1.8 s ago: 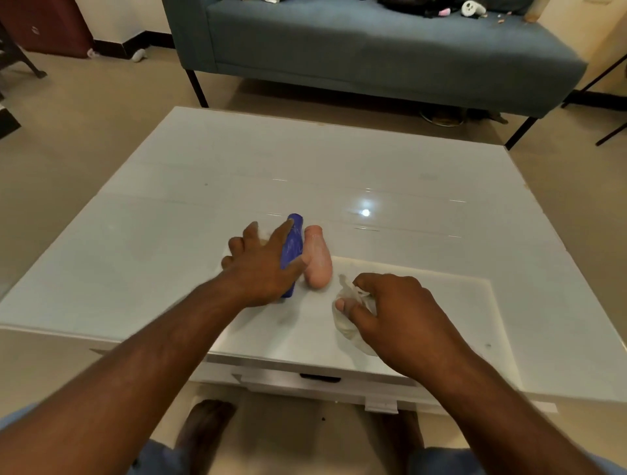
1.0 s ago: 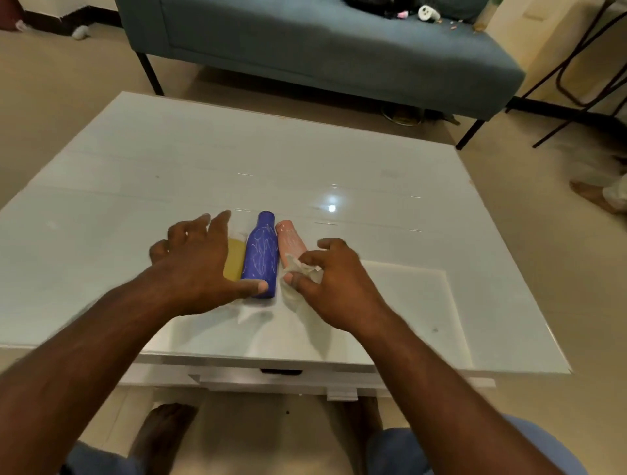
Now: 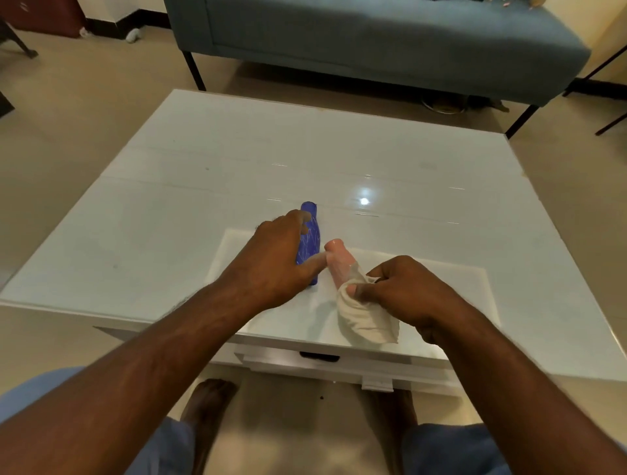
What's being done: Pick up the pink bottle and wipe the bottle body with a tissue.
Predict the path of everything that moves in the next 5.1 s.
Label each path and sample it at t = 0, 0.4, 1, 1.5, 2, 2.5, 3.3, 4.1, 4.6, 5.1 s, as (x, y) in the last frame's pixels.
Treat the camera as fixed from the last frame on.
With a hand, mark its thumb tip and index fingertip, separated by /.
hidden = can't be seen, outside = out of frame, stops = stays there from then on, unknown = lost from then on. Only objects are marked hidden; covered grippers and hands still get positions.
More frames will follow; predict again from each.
pink bottle: (342, 264) (349, 266) (300, 246) (315, 275) (312, 288) (302, 253) (297, 240) (291, 248) (301, 263) (282, 231)
white tissue: (364, 313) (373, 293) (356, 268) (326, 251) (321, 221) (302, 269) (294, 265) (302, 246) (317, 222) (299, 242)
left hand: (336, 258)/(310, 217) (332, 271)/(321, 254) (275, 198)/(322, 213) (304, 216)/(335, 225) (290, 218)/(331, 228) (284, 216)/(325, 231) (284, 205)/(324, 217) (273, 201)/(321, 217) (276, 203)/(311, 214) (266, 199)/(300, 215)
right hand: (345, 286)/(359, 292) (363, 275)/(368, 285) (357, 248)/(339, 252) (318, 287)/(313, 226) (303, 315)/(304, 226) (304, 306)/(296, 288) (305, 296)/(296, 283) (300, 288)/(299, 236) (292, 300)/(303, 222) (293, 299)/(285, 259)

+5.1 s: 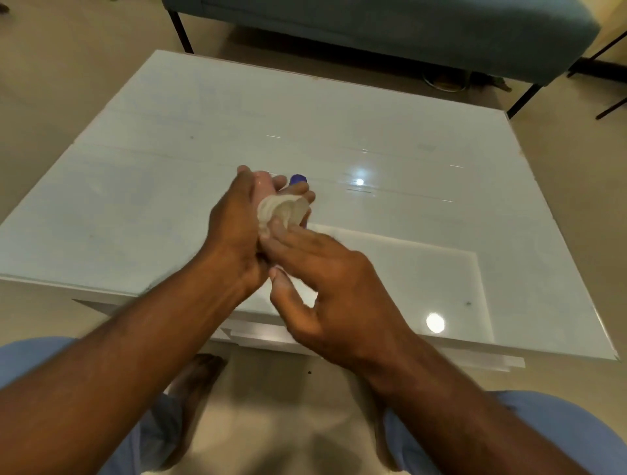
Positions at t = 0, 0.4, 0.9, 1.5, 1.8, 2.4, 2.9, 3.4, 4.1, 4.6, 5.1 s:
pink bottle: (262, 196) (292, 204) (308, 255) (301, 199) (297, 205) (306, 247) (293, 235) (270, 213) (316, 183) (335, 192) (334, 195)
white tissue: (282, 212) (294, 234) (315, 234) (299, 240) (292, 249) (322, 229) (309, 230) (285, 235) (375, 168) (376, 181) (359, 183)
left hand: (249, 165)/(287, 185) (280, 181)/(316, 202) (294, 187)/(316, 203) (284, 180)/(319, 202) (280, 178)/(318, 204) (290, 187)/(307, 194) (276, 185)/(314, 202) (253, 185)/(300, 191) (277, 181)/(296, 168) (310, 189)/(335, 169) (342, 211)/(346, 177)
right hand: (276, 271)/(267, 229) (288, 261)/(284, 241) (324, 218)/(329, 210) (301, 237)/(303, 232) (293, 250)/(295, 247) (333, 212)/(323, 216) (290, 239)/(300, 210) (274, 273)/(291, 223) (368, 184)/(365, 162) (364, 192)/(378, 168) (359, 198)/(351, 187)

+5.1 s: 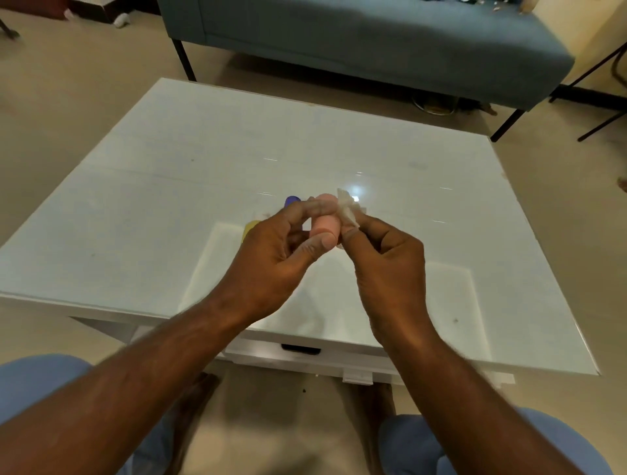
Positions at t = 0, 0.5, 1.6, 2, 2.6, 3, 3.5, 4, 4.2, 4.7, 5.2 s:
pink bottle: (325, 219) (299, 214) (276, 262) (294, 264) (282, 269) (293, 261) (296, 266) (310, 290) (306, 278) (282, 262) (300, 262)
white tissue: (349, 208) (340, 209) (286, 252) (304, 245) (285, 248) (313, 237) (299, 219) (317, 225) (311, 231) (289, 242) (331, 257)
left hand: (332, 235)/(336, 203) (316, 217)/(312, 192) (267, 198)/(289, 226) (275, 198)/(294, 227) (265, 197)/(283, 227) (269, 196)/(285, 241) (283, 204)/(302, 241) (304, 216)/(313, 251) (294, 208)/(295, 258) (261, 199)/(281, 225) (287, 232)/(293, 265)
right hand: (349, 222)/(341, 211) (327, 245)/(326, 200) (278, 294)/(276, 235) (287, 295)/(293, 227) (270, 287)/(280, 232) (324, 248)/(320, 222) (281, 277)/(292, 219) (322, 243)/(321, 230) (319, 248)/(314, 244) (312, 252)/(308, 240) (312, 243)/(334, 257)

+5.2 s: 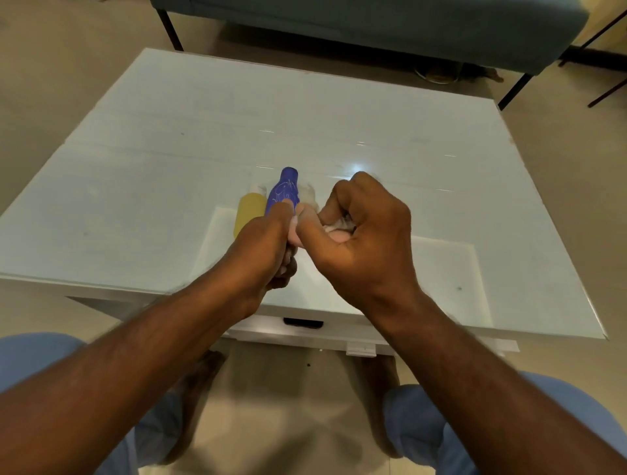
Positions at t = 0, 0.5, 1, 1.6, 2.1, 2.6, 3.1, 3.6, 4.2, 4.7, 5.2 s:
pink bottle: (298, 232) (303, 224) (315, 219) (316, 202) (320, 207) (301, 220) (319, 201) (304, 225) (311, 224) (319, 193) (315, 203)
white tissue: (328, 221) (337, 241) (346, 261) (337, 173) (350, 183) (317, 188) (343, 164) (315, 195) (320, 195) (349, 198) (335, 197)
left hand: (283, 200)/(291, 236) (280, 188)/(295, 225) (284, 178)/(292, 217) (313, 201)/(317, 223) (302, 197)/(303, 213) (298, 191)/(311, 216) (304, 191)/(313, 216) (304, 204)/(306, 227) (305, 202)/(304, 228) (300, 184)/(314, 219) (306, 193)/(305, 221)
right hand: (308, 208)/(332, 221) (311, 211)/(312, 224) (333, 178)/(361, 245) (340, 197)/(335, 175) (347, 191)/(343, 184) (322, 212)/(318, 207) (360, 185)/(352, 177) (328, 213)/(321, 207) (333, 206)/(330, 194) (344, 194)/(349, 190) (340, 200)/(343, 204)

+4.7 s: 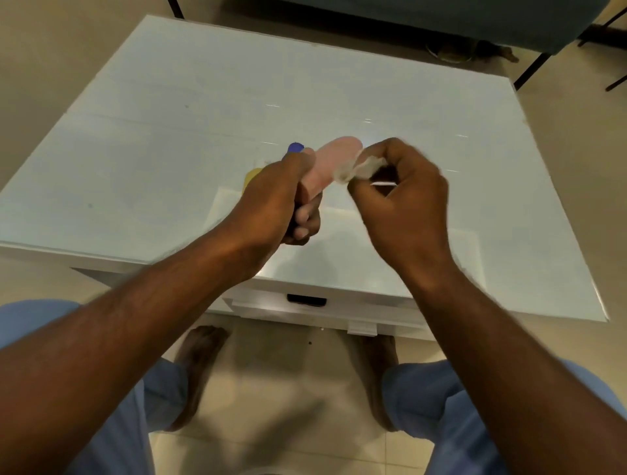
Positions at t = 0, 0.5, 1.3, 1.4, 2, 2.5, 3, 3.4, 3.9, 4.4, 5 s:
pink bottle: (329, 165) (323, 175) (329, 170) (329, 170) (339, 202) (308, 175) (325, 185) (313, 182) (317, 183) (302, 199) (309, 161)
white tissue: (360, 170) (344, 168) (319, 201) (370, 155) (349, 174) (368, 154) (374, 153) (364, 160) (379, 172) (311, 171) (326, 185)
left hand: (310, 154)/(323, 192) (316, 164)/(314, 194) (313, 168)/(314, 196) (315, 167)/(316, 199) (333, 179)/(334, 181) (292, 178)/(306, 177) (316, 183)/(334, 168) (326, 173)/(334, 166) (328, 173)/(328, 166) (272, 135)/(322, 172) (291, 143)/(312, 188)
right hand: (354, 167)/(360, 163) (350, 172)/(354, 176) (334, 198)/(337, 199) (374, 158)/(367, 157) (359, 170)/(346, 166) (378, 151)/(366, 151) (367, 162)/(366, 145) (341, 180)/(352, 160) (356, 173)/(365, 159) (312, 192)/(314, 145) (329, 182)/(325, 177)

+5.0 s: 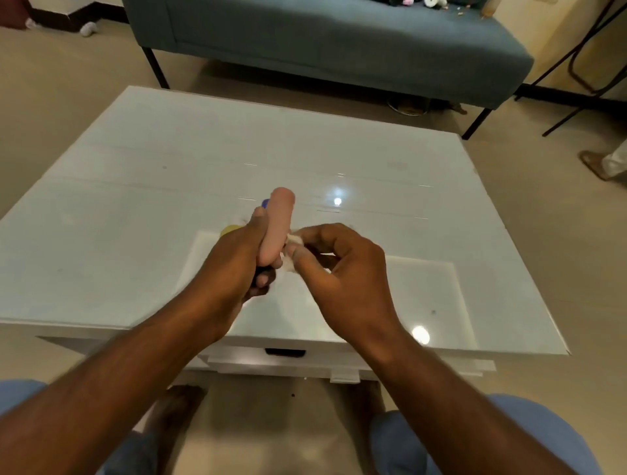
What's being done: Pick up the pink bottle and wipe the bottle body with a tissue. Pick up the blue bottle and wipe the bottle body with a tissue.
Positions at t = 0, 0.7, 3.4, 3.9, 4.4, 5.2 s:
pink bottle: (276, 226) (271, 232) (313, 273) stops
white tissue: (292, 250) hidden (354, 248) (354, 248) (354, 248) (334, 221)
blue bottle: (265, 204) (265, 204) (265, 204) (265, 204) (260, 232) (256, 213)
left hand: (260, 209)/(283, 246) (271, 236)/(270, 239) (289, 226)/(249, 154) (262, 259)/(236, 213) (279, 251)/(258, 211) (275, 229)/(248, 206)
right hand: (296, 243)/(293, 238) (345, 285)/(340, 279) (315, 268)/(319, 269) (389, 253)/(392, 256) (354, 277)/(353, 237) (343, 226)/(338, 217)

